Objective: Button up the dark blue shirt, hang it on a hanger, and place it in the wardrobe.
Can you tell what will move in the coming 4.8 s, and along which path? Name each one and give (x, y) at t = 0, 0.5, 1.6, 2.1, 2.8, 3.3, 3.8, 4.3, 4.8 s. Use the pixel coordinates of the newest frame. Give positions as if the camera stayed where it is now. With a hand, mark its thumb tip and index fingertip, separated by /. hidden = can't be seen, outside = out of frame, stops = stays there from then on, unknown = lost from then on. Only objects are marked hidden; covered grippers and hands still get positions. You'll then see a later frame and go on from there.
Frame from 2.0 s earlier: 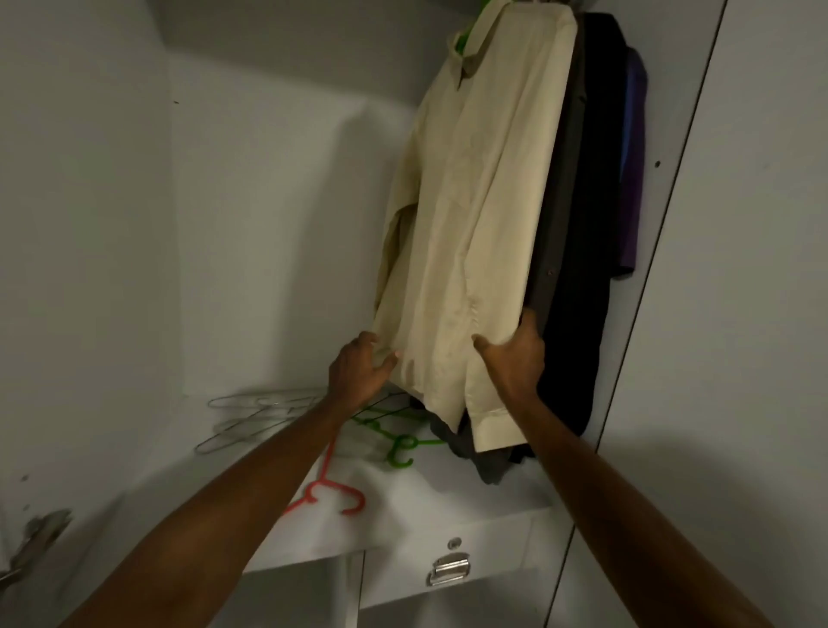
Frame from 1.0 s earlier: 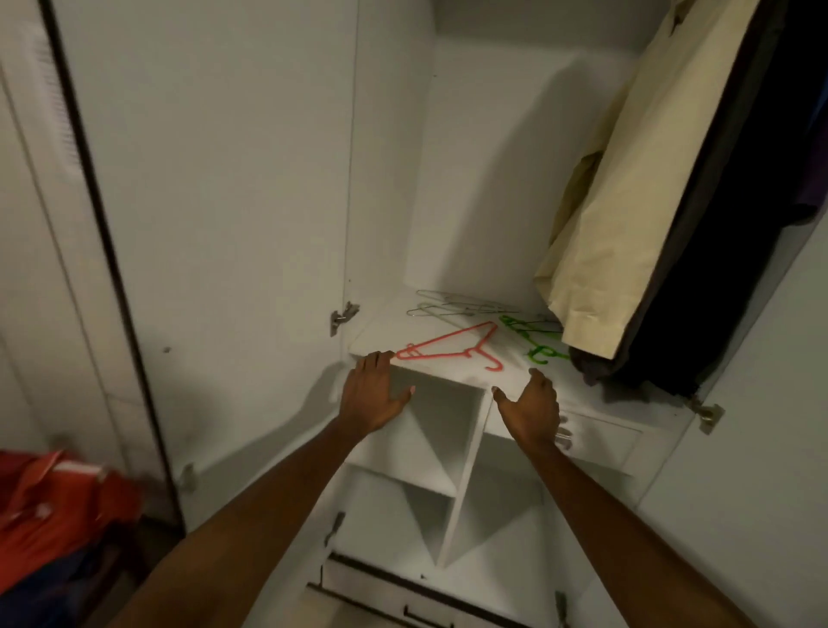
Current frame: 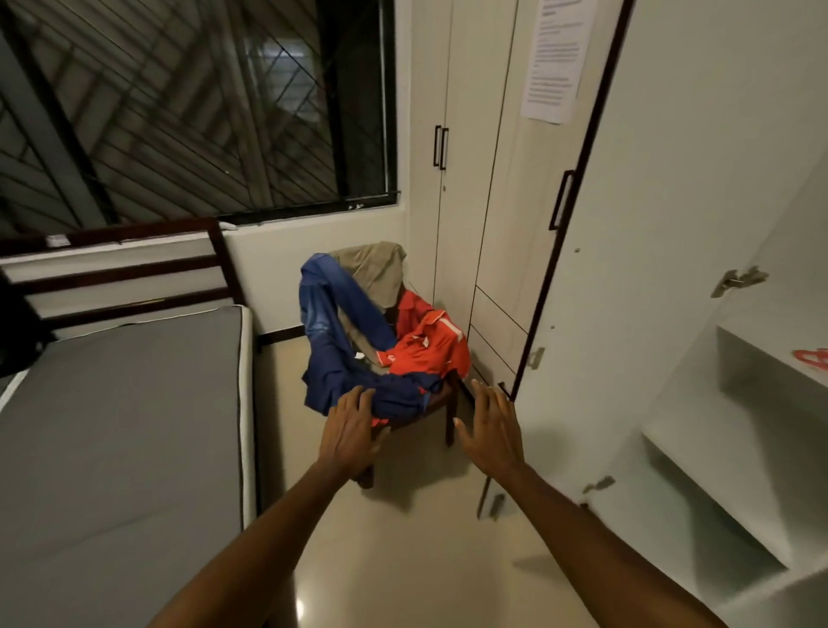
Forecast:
dark blue button-up shirt: (378, 395) (378, 395) (360, 384) (362, 393) (340, 381) (338, 329) (370, 314) (397, 297) (399, 292)
left hand: (388, 430)/(368, 398) (322, 399)/(310, 382) (304, 371)/(299, 363) (311, 368)/(308, 360) (308, 324)/(301, 332) (331, 245)/(335, 248) (333, 292)/(348, 279) (356, 230)/(367, 218) (393, 187)/(399, 193)
right hand: (454, 419)/(473, 383) (378, 381)/(395, 358) (331, 366)/(338, 361) (345, 367)/(343, 366) (354, 331)/(351, 331) (329, 280)/(328, 278) (355, 228)/(354, 232) (368, 226)/(366, 221) (403, 254)/(420, 245)

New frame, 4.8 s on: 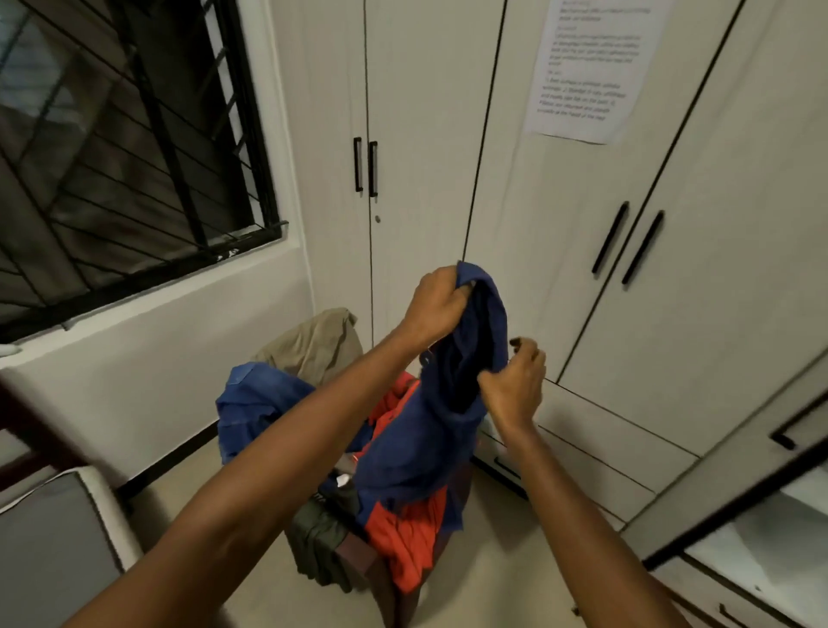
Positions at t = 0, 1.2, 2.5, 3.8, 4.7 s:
dark blue button-up shirt: (437, 408) outside outside outside outside
left hand: (464, 284)/(470, 289) outside outside outside outside
right hand: (490, 381)/(509, 357) outside outside outside outside

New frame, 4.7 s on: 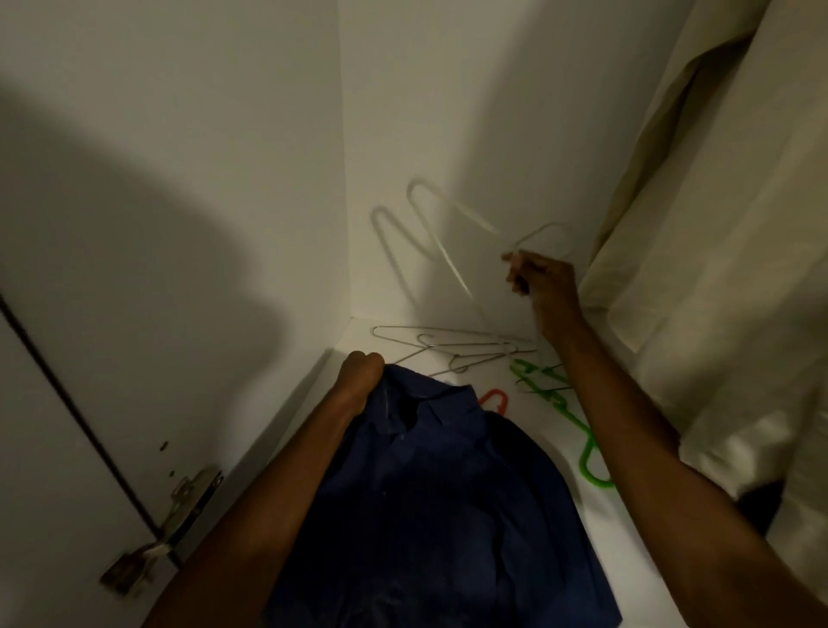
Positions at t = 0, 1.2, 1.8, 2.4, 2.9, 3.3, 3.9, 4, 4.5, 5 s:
dark blue button-up shirt: (437, 511) (432, 497) (433, 490) (433, 501) (420, 495) (430, 516) (427, 540) (432, 546) (433, 543) (430, 539)
white plastic hanger: (489, 259) (439, 339) (445, 349) (447, 370) (460, 365) (443, 366) (444, 411) stops
left hand: (377, 369)/(378, 373) (369, 313)/(391, 328) (388, 296)/(403, 319) (397, 333)/(393, 326) (407, 340)/(378, 336) (431, 337)/(409, 342) (394, 396)/(377, 412) (395, 408)/(394, 427) (436, 421)/(440, 424) (436, 422)/(434, 422)
right hand: (514, 262)/(506, 259) (475, 350)/(474, 353) (484, 358)/(495, 350) (487, 336)/(488, 349) (485, 339)/(514, 322) (437, 344)/(442, 325) (466, 398)/(475, 408) (462, 420)/(472, 442) (455, 437)/(458, 459) (457, 442)/(467, 435)

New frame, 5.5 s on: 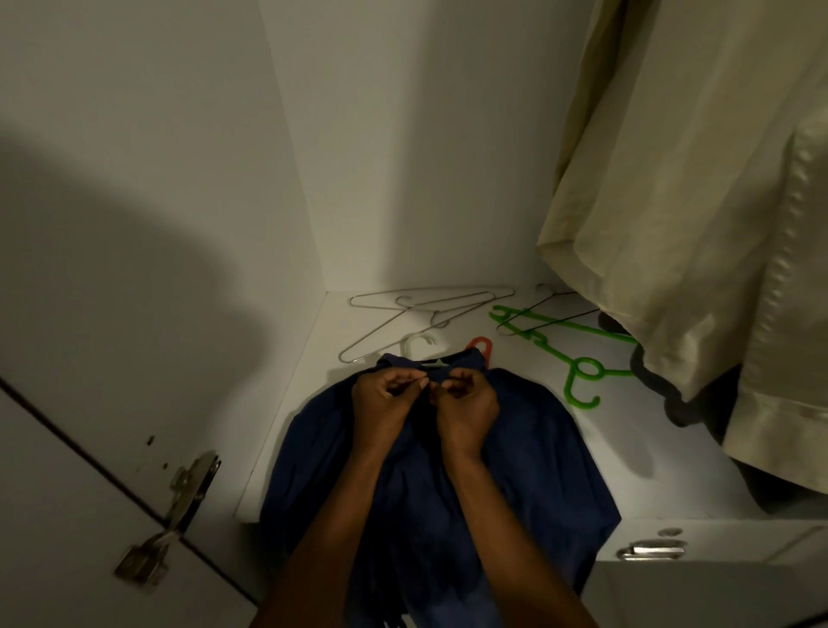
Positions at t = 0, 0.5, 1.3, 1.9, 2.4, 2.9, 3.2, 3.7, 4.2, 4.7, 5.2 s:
dark blue button-up shirt: (427, 492) (426, 489) (424, 495) (424, 493) (424, 492) (424, 498) (424, 491) (431, 480) (426, 480) (436, 541) (532, 619)
white plastic hanger: (426, 364) (426, 362) (424, 363) (424, 359) (425, 359) (424, 365) (423, 364) (424, 349) (416, 315) (445, 316) (509, 315)
left hand: (423, 386)/(422, 376) (417, 382)/(420, 374) (421, 385)/(418, 375) (413, 382)/(420, 381) (413, 386)/(415, 376) (394, 366)/(387, 362) (393, 351)/(378, 349) (431, 355)/(410, 361) (418, 328)/(423, 309) (475, 330)/(454, 294) (570, 352)/(491, 322)
right hand: (435, 391)/(447, 379) (436, 388)/(446, 372) (432, 389)/(449, 365) (422, 390)/(448, 360) (413, 393)/(444, 355) (438, 399)/(444, 372) (468, 375)/(475, 361) (503, 374)/(493, 380) (498, 353)/(489, 326) (511, 344)/(503, 316) (571, 364)/(578, 359)

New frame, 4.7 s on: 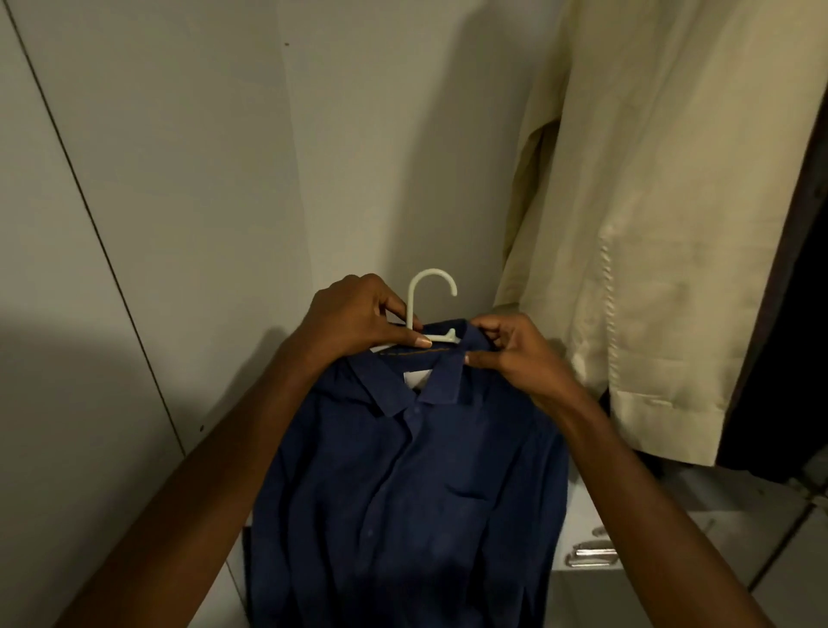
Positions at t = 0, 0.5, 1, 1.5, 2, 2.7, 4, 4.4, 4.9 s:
dark blue button-up shirt: (408, 492) (477, 526) (523, 576) (459, 604) (477, 571) (540, 375) (593, 32) (605, 23) (614, 29)
white plastic hanger: (417, 337) (454, 327) (472, 333) (421, 310) (457, 276) (505, 41) outside outside outside
left hand: (434, 341)/(422, 322) (478, 339)/(439, 326) (412, 392)/(385, 403) (330, 355)/(325, 367) (321, 419)/(327, 389) (331, 185)/(339, 205) (486, 9)/(487, 46) outside outside
right hand: (461, 359)/(455, 340) (492, 363)/(499, 362) (531, 364)/(532, 350) (573, 382)/(556, 399) (630, 330)/(616, 346) outside/(792, 96) outside outside outside

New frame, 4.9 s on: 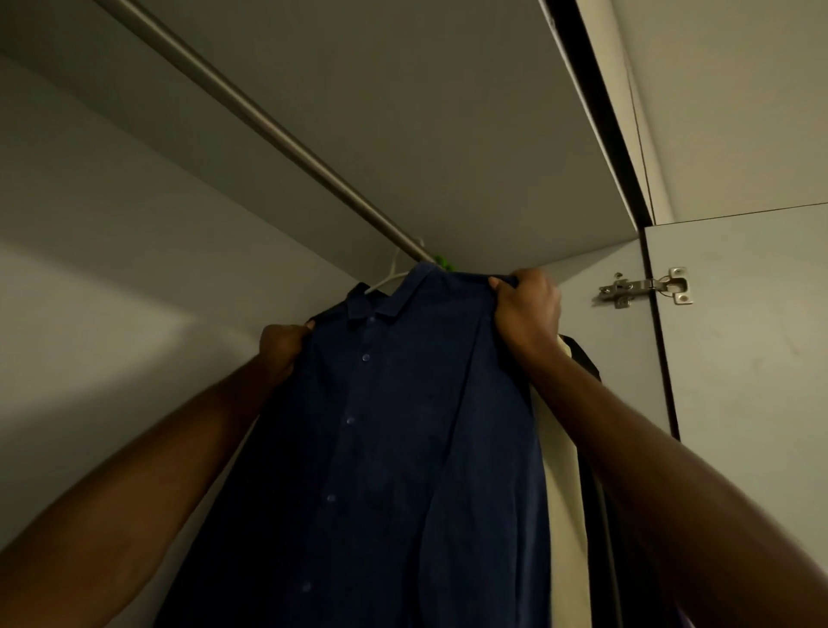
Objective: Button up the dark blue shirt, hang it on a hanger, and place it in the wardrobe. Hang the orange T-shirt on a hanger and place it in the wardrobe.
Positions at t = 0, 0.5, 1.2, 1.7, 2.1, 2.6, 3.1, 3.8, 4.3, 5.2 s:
dark blue button-up shirt: (388, 453) (398, 466) (428, 529) outside outside outside hidden hidden hidden hidden
left hand: (315, 332)/(310, 340) (320, 336)/(307, 323) (389, 342)/(369, 325) (366, 559)/(296, 510) unknown
right hand: (504, 275)/(507, 299) (513, 298)/(508, 321) (506, 359)/(515, 360) (544, 587)/(566, 508) outside unknown

